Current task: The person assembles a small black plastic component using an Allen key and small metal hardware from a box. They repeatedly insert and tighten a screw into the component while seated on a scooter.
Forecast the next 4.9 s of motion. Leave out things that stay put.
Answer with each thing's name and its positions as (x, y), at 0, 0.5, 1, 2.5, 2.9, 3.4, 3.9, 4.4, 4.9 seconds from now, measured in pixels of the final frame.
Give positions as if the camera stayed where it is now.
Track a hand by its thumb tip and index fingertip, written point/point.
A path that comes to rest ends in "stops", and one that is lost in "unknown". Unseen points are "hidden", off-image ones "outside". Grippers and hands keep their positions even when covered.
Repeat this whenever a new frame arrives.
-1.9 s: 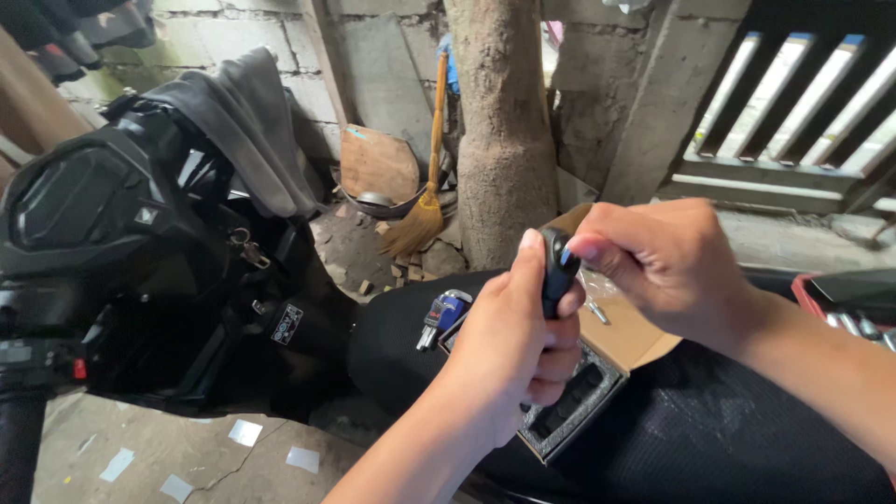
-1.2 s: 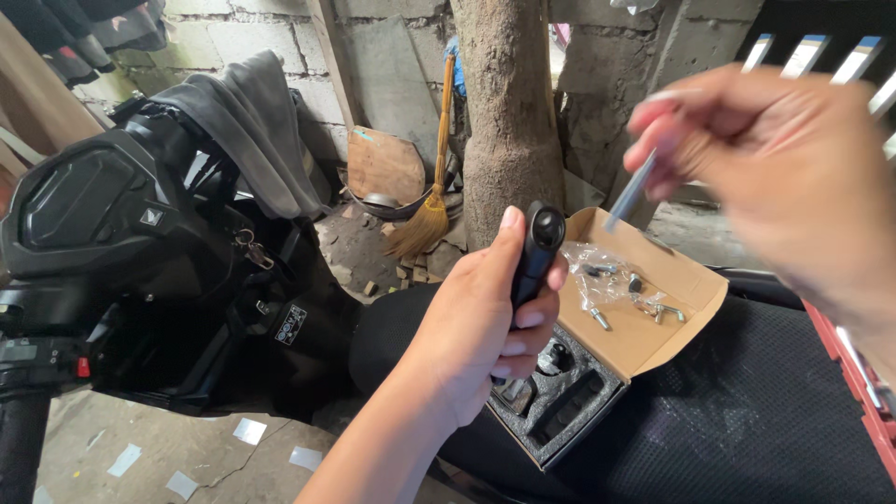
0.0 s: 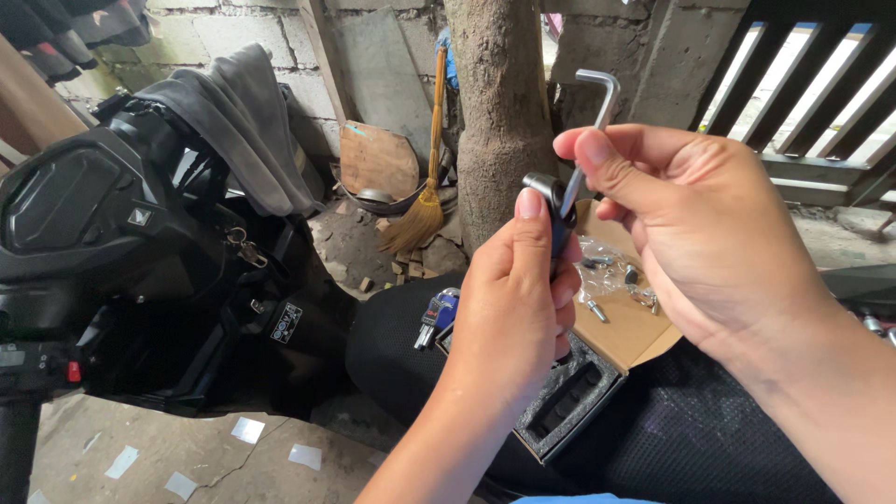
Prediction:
black plastic mirror stem: (557, 231) (559, 229) (561, 232) (566, 247) (574, 246) (579, 247) (569, 223) (569, 231) (563, 234)
silver Allen key: (594, 137) (602, 133) (604, 134) (604, 125) (605, 131) (608, 119) (593, 126) (603, 116) (607, 122)
left hand: (525, 195)/(575, 259) (524, 190)/(576, 252) (526, 191)/(580, 254) (556, 207)/(595, 232) (560, 209)/(599, 235) (571, 200)/(612, 217) (563, 173)/(591, 193) (557, 183)/(594, 208) (563, 188)/(590, 212)
right hand: (594, 146)/(567, 151) (593, 149)/(579, 152) (591, 143)/(563, 149) (618, 131)/(577, 155) (593, 135)/(564, 125) (591, 133)/(580, 156) (600, 120)/(569, 147) (597, 121)/(564, 157) (606, 131)/(586, 153)

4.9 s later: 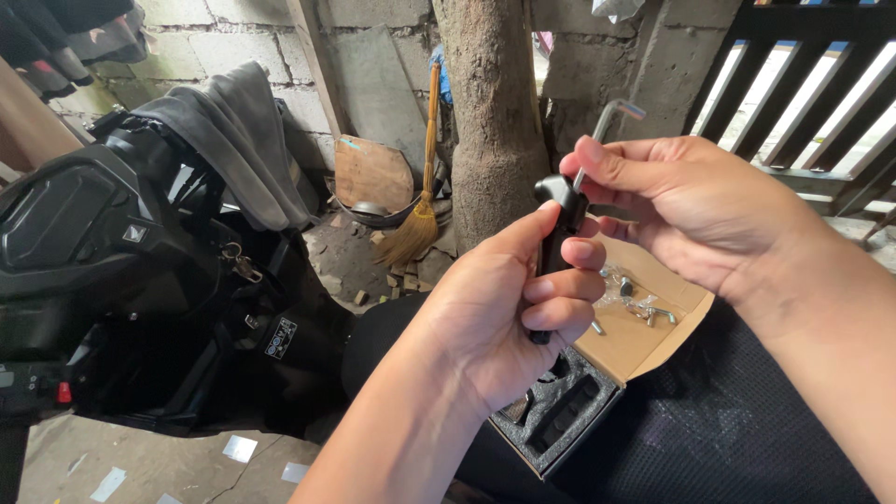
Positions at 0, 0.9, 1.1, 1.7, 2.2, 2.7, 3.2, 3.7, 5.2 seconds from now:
black plastic mirror stem: (554, 249) (552, 218) (559, 214) (556, 197) (552, 206) (521, 243) (517, 270) (513, 273) (554, 323)
silver Allen key: (596, 137) (641, 81) (627, 95) (619, 117) (606, 165) (588, 172) (570, 216) (557, 208) (610, 334)
left hand: (554, 203)/(581, 227) (532, 188)/(593, 202) (542, 187)/(597, 203) (552, 214)/(567, 225) (552, 221)/(539, 245) (503, 218)/(535, 262) (494, 231)/(512, 297) (494, 238)/(522, 301) (560, 347)/(535, 337)
right hand: (595, 147)/(576, 168) (632, 90)/(622, 68) (603, 108)/(609, 82) (575, 155)/(582, 110) (614, 87)/(611, 138) (636, 145)/(607, 147) (596, 170)/(577, 166) (604, 160)/(592, 175) (652, 310)/(633, 326)

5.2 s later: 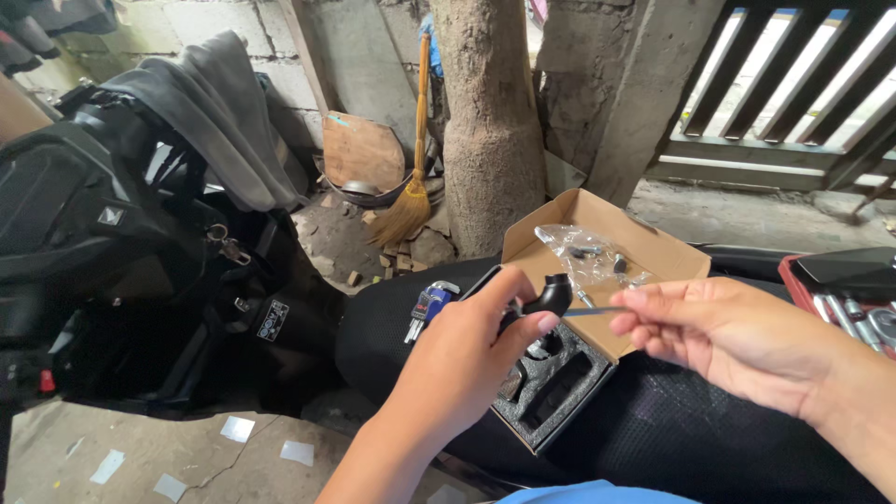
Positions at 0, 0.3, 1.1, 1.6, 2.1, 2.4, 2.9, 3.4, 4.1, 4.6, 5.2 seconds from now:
black plastic mirror stem: (543, 300) (533, 351) (532, 402) (542, 388) (524, 406) (529, 384) (528, 380) (529, 367) (582, 320) (576, 325) (510, 316)
silver Allen key: (599, 311) (588, 322) (575, 377) (596, 358) (572, 387) (559, 372) (574, 360) (581, 339) (689, 277) (666, 258) (647, 243)
left hand: (549, 323)/(525, 314) (524, 308)/(522, 376) (518, 363)/(526, 431) (536, 355)/(546, 407) (519, 363)/(503, 428) (523, 351)/(528, 402) (525, 341)/(516, 403) (519, 323)/(515, 392) (565, 295)/(582, 350) (584, 297)/(547, 318) (501, 305)/(504, 341)
right hand: (642, 286)/(623, 303) (632, 319)/(611, 305) (622, 374)/(602, 354) (618, 342)/(620, 331) (616, 397)/(614, 388) (605, 360)/(574, 368) (594, 354)/(595, 352) (620, 328)/(597, 291) (671, 231)/(648, 229) (576, 289)/(561, 323) (616, 262)/(621, 262)

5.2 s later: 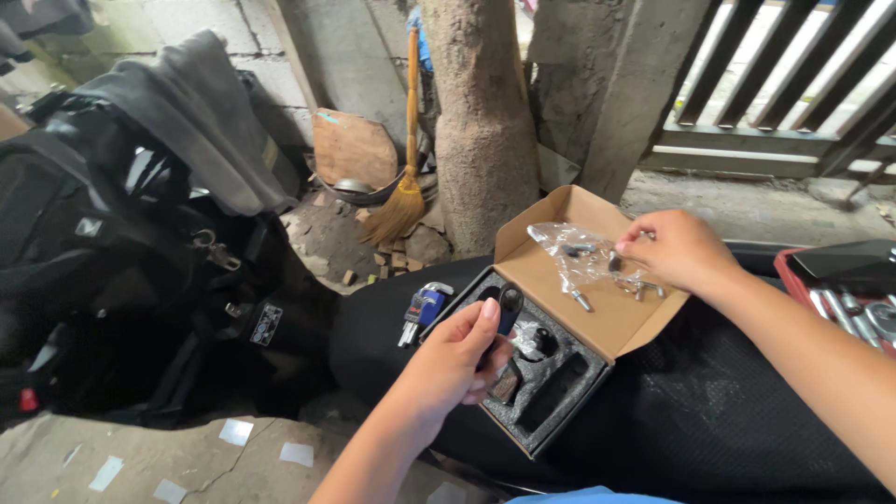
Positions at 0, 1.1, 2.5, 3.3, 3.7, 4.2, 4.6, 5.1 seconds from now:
black plastic mirror stem: (504, 314) (498, 292) (536, 225) (530, 235) (529, 234) (520, 235) (519, 243) (520, 226)
silver Allen key: (645, 234) (595, 252) (617, 287) (659, 335) (671, 369) (627, 228) (615, 236) (578, 333)
short silver bolt: hidden hidden hidden (594, 295) (578, 324) (560, 250) (550, 254) (537, 256)
left hand: (494, 302)/(499, 339) (492, 294)/(503, 325) (542, 231)/(545, 250) (523, 230)/(541, 252) (525, 233)/(547, 261) (528, 243)/(523, 255) (527, 251)/(526, 262) (525, 243)/(502, 231)
right hand: (613, 254)/(619, 254) (585, 261)/(592, 258) (558, 265)/(564, 249) (597, 277)/(576, 299) (589, 314)/(572, 331) (595, 222)/(575, 259) (558, 231)/(566, 254) (554, 243)/(533, 250)

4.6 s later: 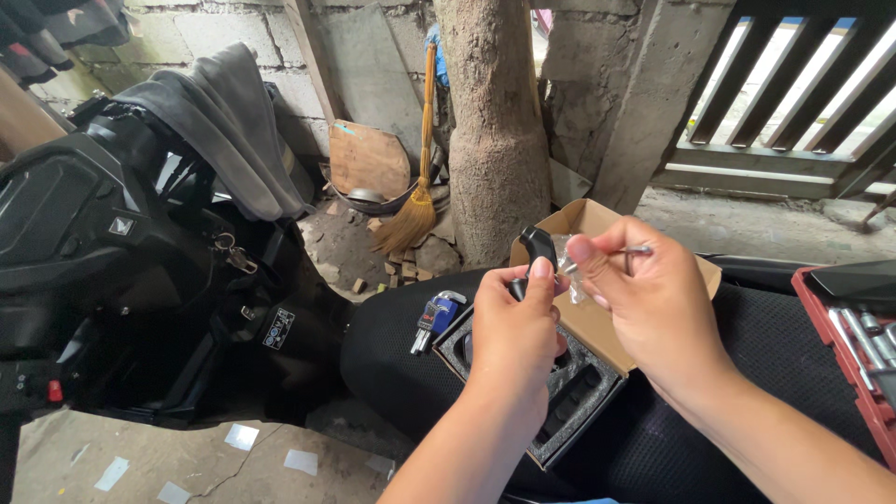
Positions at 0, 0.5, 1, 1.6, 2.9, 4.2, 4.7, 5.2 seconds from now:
black plastic mirror stem: (536, 255) (539, 238) (531, 219) (520, 222) (539, 251) (571, 245) (594, 187) (573, 210)
silver Allen key: (633, 251) (594, 346) (586, 324) (616, 291) (672, 186) (699, 193) (649, 173) (596, 150)
long silver bolt: (574, 294) (574, 294) (574, 294) (574, 294) (557, 203) (598, 195) hidden hidden
short silver bolt: (568, 266) (554, 268) (571, 253) (570, 205) (610, 309) stops
left hand: (544, 263)/(542, 274) (543, 255)/(521, 243) (526, 237)/(510, 224) (499, 210)/(531, 249) (529, 202)/(574, 241) (577, 184)/(611, 242) (567, 132)/(623, 205) (551, 174)/(593, 230)
right hand: (577, 244)/(583, 267) (570, 256)/(549, 263) (554, 247)/(536, 250) (593, 206)/(571, 211) (592, 177)/(564, 158) (639, 202)/(593, 175) (724, 155)/(701, 154) (629, 122)/(625, 119)

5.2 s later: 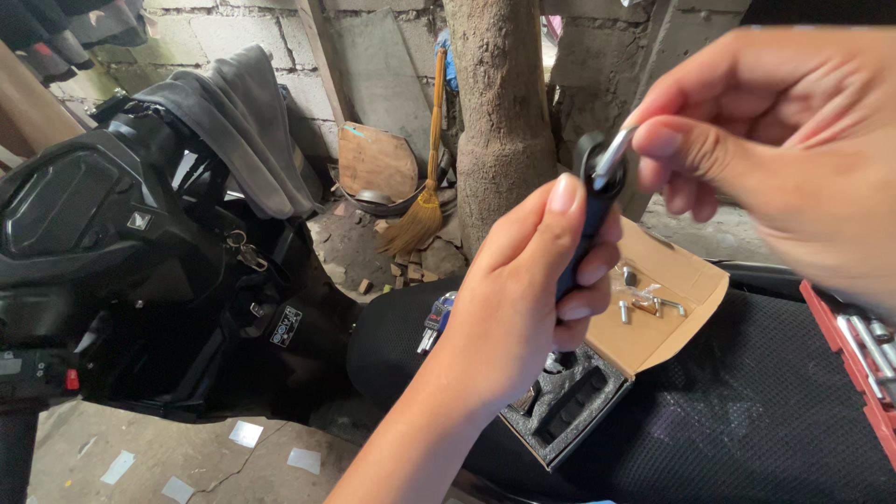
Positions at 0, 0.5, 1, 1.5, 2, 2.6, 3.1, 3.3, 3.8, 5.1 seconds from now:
black plastic mirror stem: (591, 213) (543, 252) (536, 272) (536, 281) (541, 304) (541, 296) (542, 294) (548, 299) (568, 307) (563, 291)
silver Allen key: (613, 154) (558, 217) (558, 221) (560, 231) (557, 237) (622, 131) (611, 169) (603, 179) (607, 189) (596, 184)
left hand: (570, 176)/(610, 233) (524, 226)/(556, 267) (522, 238)/(555, 279) (522, 240)/(552, 286) (537, 254)/(570, 294) (534, 243)/(565, 293) (540, 240)/(571, 291) (544, 250)/(583, 295) (562, 247)/(597, 304) (572, 276)/(609, 197)
right hand: (647, 127)/(642, 124) (582, 209)/(576, 209) (577, 213)/(575, 209) (573, 220)/(569, 215) (565, 226)/(564, 234) (642, 147)/(629, 149) (643, 125)/(620, 146) (627, 130)/(601, 144) (605, 175)/(604, 198) (594, 166)/(576, 196)

